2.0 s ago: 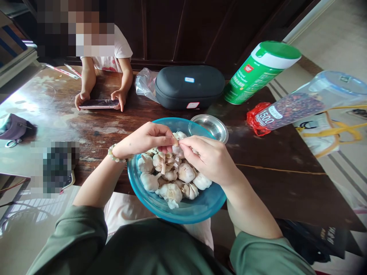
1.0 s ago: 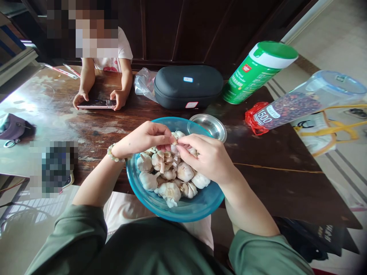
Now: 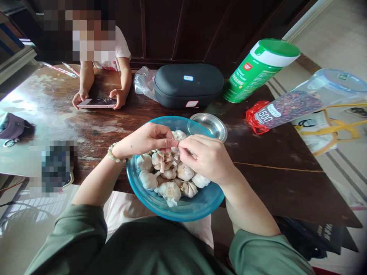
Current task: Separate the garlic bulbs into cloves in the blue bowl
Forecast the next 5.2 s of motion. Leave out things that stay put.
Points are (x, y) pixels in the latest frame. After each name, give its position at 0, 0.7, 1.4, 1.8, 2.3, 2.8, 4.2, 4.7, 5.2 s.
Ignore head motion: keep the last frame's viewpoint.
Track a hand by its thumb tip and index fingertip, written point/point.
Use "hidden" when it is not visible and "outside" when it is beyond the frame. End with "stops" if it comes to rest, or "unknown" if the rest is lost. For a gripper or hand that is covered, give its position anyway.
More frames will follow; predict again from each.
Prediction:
left hand: (179, 147)/(174, 148) (180, 143)/(173, 145) (180, 144)/(174, 147) (180, 152)/(177, 153) (179, 149)/(177, 147) (177, 145)/(178, 142) (179, 147)/(176, 143) (179, 140)/(178, 137) (178, 142)/(178, 138)
right hand: (185, 146)/(184, 155) (182, 146)/(182, 150) (185, 145)/(183, 152) (190, 142)/(187, 150) (193, 139)/(189, 145) stops

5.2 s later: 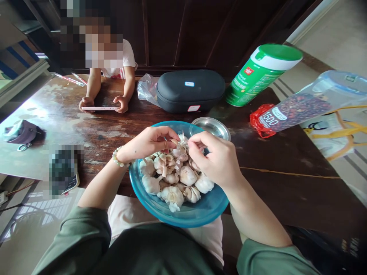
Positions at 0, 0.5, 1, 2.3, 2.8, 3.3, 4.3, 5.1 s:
left hand: (179, 146)/(179, 142) (179, 146)/(179, 142) (180, 146)/(179, 145) (179, 151)/(175, 143) (181, 155)/(175, 148) (182, 156)/(175, 148) (179, 148)/(180, 143) (176, 145)/(177, 141)
right hand: (192, 143)/(190, 147) (191, 148)/(193, 153) (180, 149)/(182, 152) (183, 148)/(180, 146) (185, 147)/(182, 152) (184, 149)/(180, 149) (187, 147)/(186, 153) (184, 148)/(181, 148)

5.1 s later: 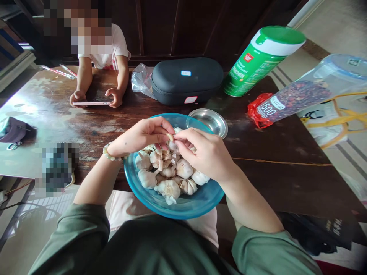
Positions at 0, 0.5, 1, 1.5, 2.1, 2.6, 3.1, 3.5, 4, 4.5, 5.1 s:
small garlic clove: (171, 137) (170, 138) (172, 137) (175, 134) (171, 138) (172, 140) (171, 142) (171, 143) (170, 146) stops
left hand: (172, 138)/(173, 135) (173, 139)/(172, 137) (174, 137)/(170, 141) (174, 139)/(170, 139) (173, 145)/(169, 136) (176, 147)/(173, 139) (175, 149)/(170, 141) (174, 151)/(171, 142) (175, 152)/(171, 145) (174, 151)/(171, 143) (175, 153)/(173, 147)
right hand: (180, 141)/(177, 142) (178, 142)/(176, 144) (178, 142)/(176, 145) (178, 142)/(174, 131) (177, 142)/(172, 141) (180, 141)/(177, 146) (180, 143)/(176, 143) (180, 143)/(176, 144) (182, 143)/(179, 148) (180, 143)/(177, 146) (183, 144)/(181, 152)

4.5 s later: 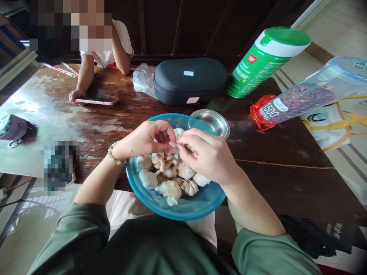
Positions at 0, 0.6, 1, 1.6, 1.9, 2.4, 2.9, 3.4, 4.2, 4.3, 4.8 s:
small garlic clove: (173, 144) (174, 147) (172, 146) (173, 142) (173, 142) (172, 136) (173, 139) stops
left hand: (177, 152)/(173, 144) (177, 153)/(175, 148) (176, 151)/(173, 144) (177, 148)/(173, 141) (178, 150)/(173, 140) (175, 145)/(174, 133) (176, 146)/(176, 137) (176, 148)/(177, 139) stops
right hand: (182, 143)/(180, 146) (185, 145)/(184, 152) (185, 143)/(185, 151) (185, 142)/(179, 144) (184, 143)/(179, 145) (182, 145)/(178, 140) (182, 144)/(177, 143) (184, 143)/(181, 147) (189, 140)/(186, 144) (190, 139)/(186, 145) (193, 139)/(189, 143)

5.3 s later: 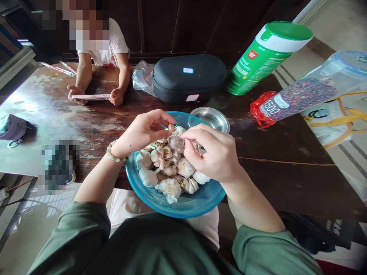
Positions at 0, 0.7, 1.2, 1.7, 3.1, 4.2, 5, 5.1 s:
small garlic clove: (171, 128) (172, 129) (172, 130) (173, 137) (174, 138) (174, 140) (176, 135) (174, 134)
left hand: (174, 135)/(174, 124) (176, 135)/(175, 127) (175, 138)/(174, 127) (177, 142)/(173, 135) (176, 142)/(173, 138) (176, 143)/(176, 140) (175, 141)/(178, 135) (173, 140)/(180, 131)

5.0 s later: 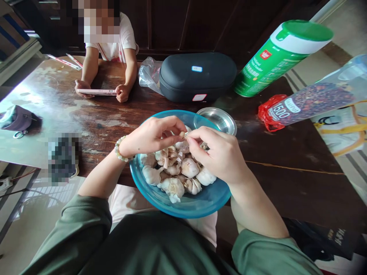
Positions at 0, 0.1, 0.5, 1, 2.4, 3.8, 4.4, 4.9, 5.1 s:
small garlic clove: (183, 134) (181, 133) (182, 134) (183, 137) (183, 141) (180, 143) (175, 134) (174, 126) (172, 125)
left hand: (181, 140)/(185, 134) (180, 139)/(187, 131) (179, 136)/(182, 134) (184, 143)/(181, 141) (184, 145)/(181, 142) (177, 143)/(177, 145) (178, 134)/(174, 137) (178, 129)/(173, 131) (177, 126)/(171, 129)
right hand: (192, 138)/(189, 145) (192, 139)/(189, 144) (193, 135)/(193, 140) (190, 136)/(191, 141) (191, 138)/(190, 144) (190, 142)/(187, 149) (197, 134)/(195, 140) (199, 133)/(198, 139) (200, 133)/(199, 139)

